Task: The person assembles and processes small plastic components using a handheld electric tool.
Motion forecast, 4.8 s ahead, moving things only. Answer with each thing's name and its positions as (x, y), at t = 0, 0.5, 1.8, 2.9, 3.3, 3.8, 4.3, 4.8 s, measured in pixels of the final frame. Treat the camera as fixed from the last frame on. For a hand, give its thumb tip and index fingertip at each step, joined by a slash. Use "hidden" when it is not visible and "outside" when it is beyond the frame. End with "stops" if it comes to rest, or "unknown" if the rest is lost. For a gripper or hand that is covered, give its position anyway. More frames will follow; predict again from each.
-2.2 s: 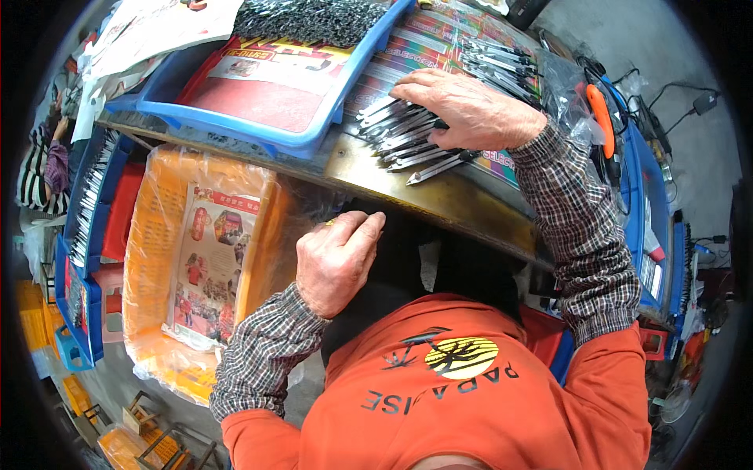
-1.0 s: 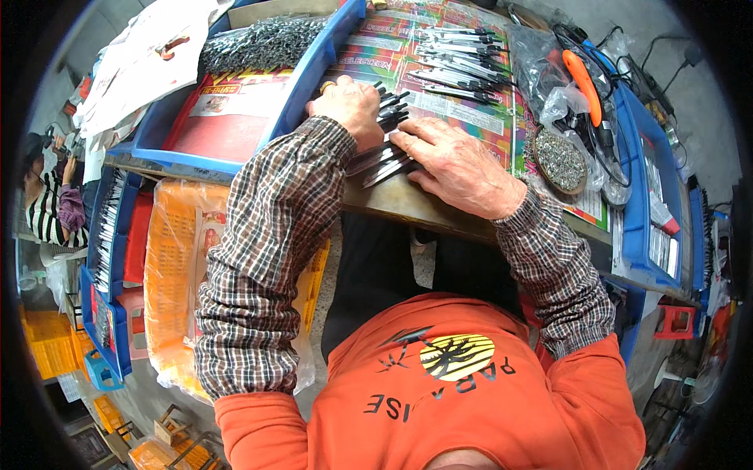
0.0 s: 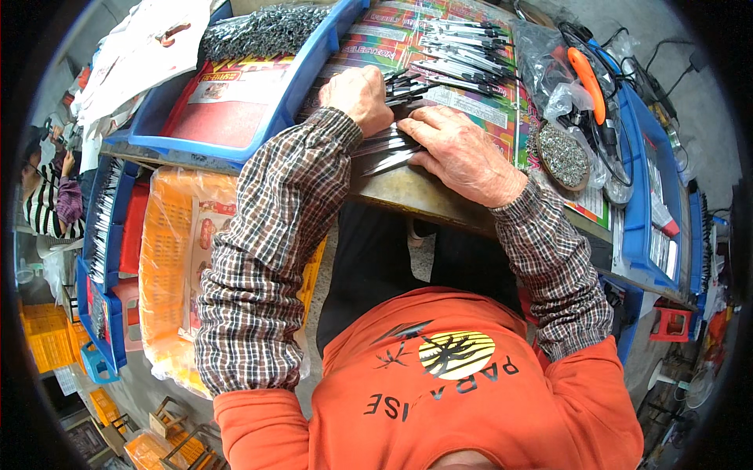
large bunch of black and silver compasses: (394, 88) (396, 86) (222, 230) (222, 240) stops
red printed newspaper sheet: (204, 253) (204, 253) (204, 253) (204, 253) (186, 261) (190, 261) (201, 267) (206, 266)
left hand: (381, 109)/(366, 88) (385, 101)/(378, 91) (227, 242)/(216, 241) (286, 224)/(284, 221) (289, 223)/(290, 218) (277, 230)/(277, 224) (267, 235)/(266, 229) (255, 239)/(255, 228)
right hand: (415, 159)/(406, 127) (420, 158)/(409, 124) (436, 147)/(416, 113) (441, 141)/(461, 106) (443, 141)/(469, 102) (451, 137)/(471, 100) (447, 138)/(469, 102) (455, 138)/(481, 102)

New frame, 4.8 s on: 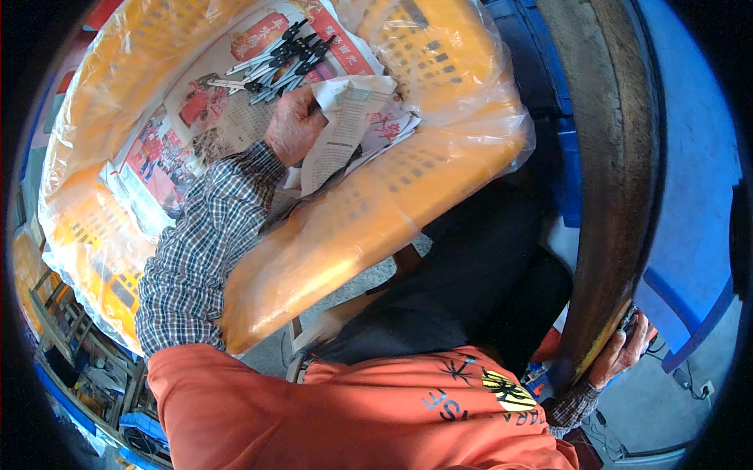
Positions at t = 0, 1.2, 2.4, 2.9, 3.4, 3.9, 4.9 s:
red printed newspaper sheet: (241, 115) (238, 104) (254, 114) (261, 113) (263, 115) (247, 116) (247, 116)
left hand: (332, 105)/(345, 90) (312, 100)/(323, 84) (351, 118)/(363, 102) (398, 137)/(404, 122) (387, 124)/(392, 109) (379, 124)/(389, 111) (606, 295)/(627, 288)
right hand: (621, 330)/(639, 312) (617, 334)/(627, 325) (620, 330)/(629, 321) (623, 329)/(640, 310) (623, 327)/(639, 308) (617, 325)/(632, 306) (605, 325)/(640, 312)

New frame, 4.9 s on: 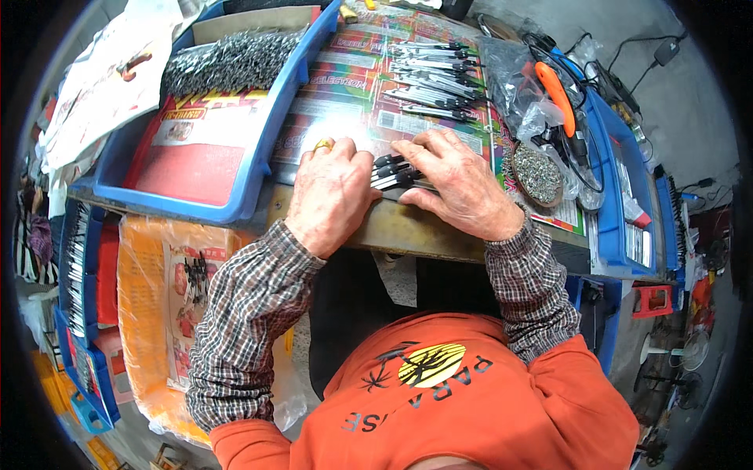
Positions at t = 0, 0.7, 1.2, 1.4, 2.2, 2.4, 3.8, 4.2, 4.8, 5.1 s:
small bunch of black and silver compasses: (392, 174) (393, 182) (205, 292) (211, 289) (228, 269) (230, 268) hidden hidden hidden hidden
left hand: (370, 187)/(367, 162) (377, 191)/(374, 182) (210, 312)/(204, 300) (217, 300)/(209, 293) (235, 285)/(229, 276) (239, 285)/(233, 278) (263, 278)/(258, 270) (260, 268)/(257, 259) (260, 261)/(262, 256) (257, 263)/(253, 260)
right hand: (409, 193)/(404, 145) (420, 166)/(419, 125) (381, 204)/(370, 163) (360, 220)/(346, 174) (382, 215)/(366, 160) (387, 215)/(373, 159) (389, 216)/(371, 156) (383, 215)/(363, 155) (383, 215)/(369, 155) (375, 214)/(360, 157)

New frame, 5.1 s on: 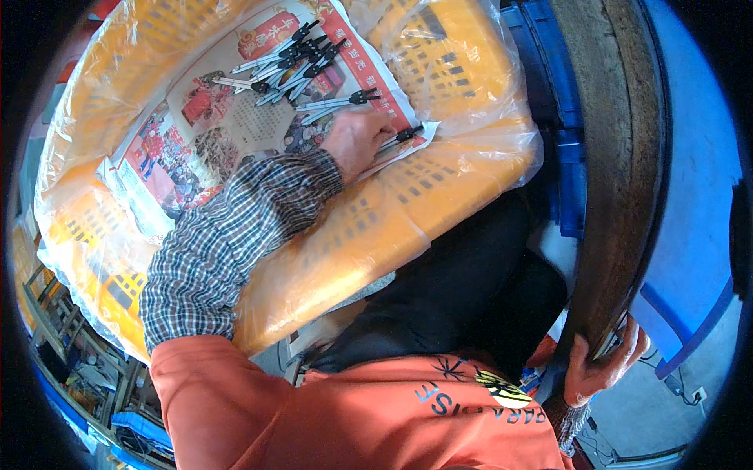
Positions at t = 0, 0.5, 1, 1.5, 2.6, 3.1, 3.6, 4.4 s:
black and silver drawing compass: (339, 108) (341, 104) (365, 123) (381, 134) (381, 132) (384, 132) (381, 136) (382, 139)
left hand: (387, 136)/(387, 129) (314, 111)/(320, 97) (341, 134)/(341, 125) (361, 146)/(358, 139) (364, 142)/(368, 131) (366, 143)/(369, 131) (360, 148)/(366, 137) (314, 118)/(318, 109)

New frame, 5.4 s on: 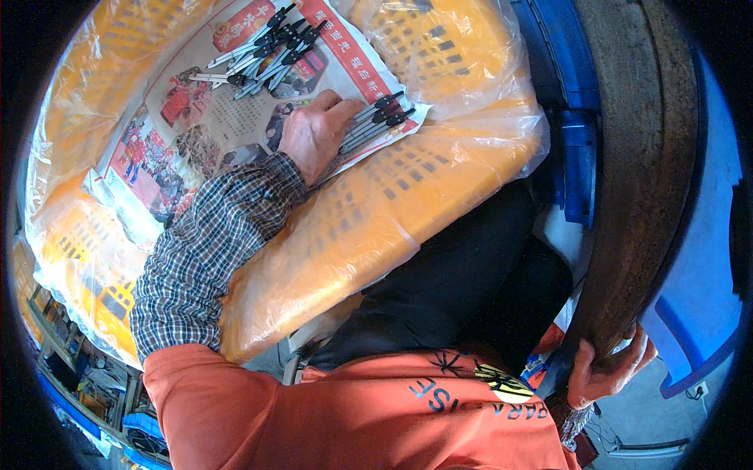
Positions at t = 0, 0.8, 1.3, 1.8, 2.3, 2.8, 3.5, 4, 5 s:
black and silver drawing compass: (220, 79) (220, 79) (220, 79) (227, 81) (313, 91) (356, 108) stops
black and silver drawing compass: hidden hidden hidden hidden hidden hidden hidden (284, 70) (338, 94)
left hand: (348, 123)/(358, 107) (365, 122)/(370, 111) (266, 88)/(271, 78) (208, 87)/(217, 70) (299, 105)/(302, 89) (338, 118)/(340, 113) (331, 110)/(334, 100) (332, 113)/(335, 103) (321, 107)/(316, 95)

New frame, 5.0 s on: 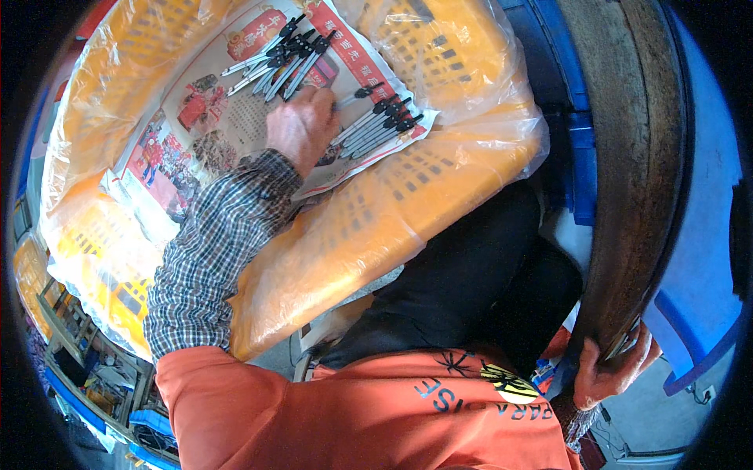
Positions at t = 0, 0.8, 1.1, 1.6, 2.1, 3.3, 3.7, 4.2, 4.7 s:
black and silver drawing compass: (348, 101) (372, 102) stops
black and silver drawing compass: (306, 65) (306, 65) (306, 65) (306, 65) (318, 62) (349, 105) (354, 103) (349, 107) (349, 107)
black and silver drawing compass: hidden hidden hidden hidden hidden (290, 68) (290, 68) (296, 63) (309, 71)
left hand: (332, 114)/(327, 102) (351, 115)/(359, 106) (352, 115)/(359, 108) (296, 86)/(293, 75) (301, 78)/(296, 72) (331, 118)/(331, 107) (338, 115)/(343, 102) (279, 88)/(278, 76) (288, 91)/(284, 83)

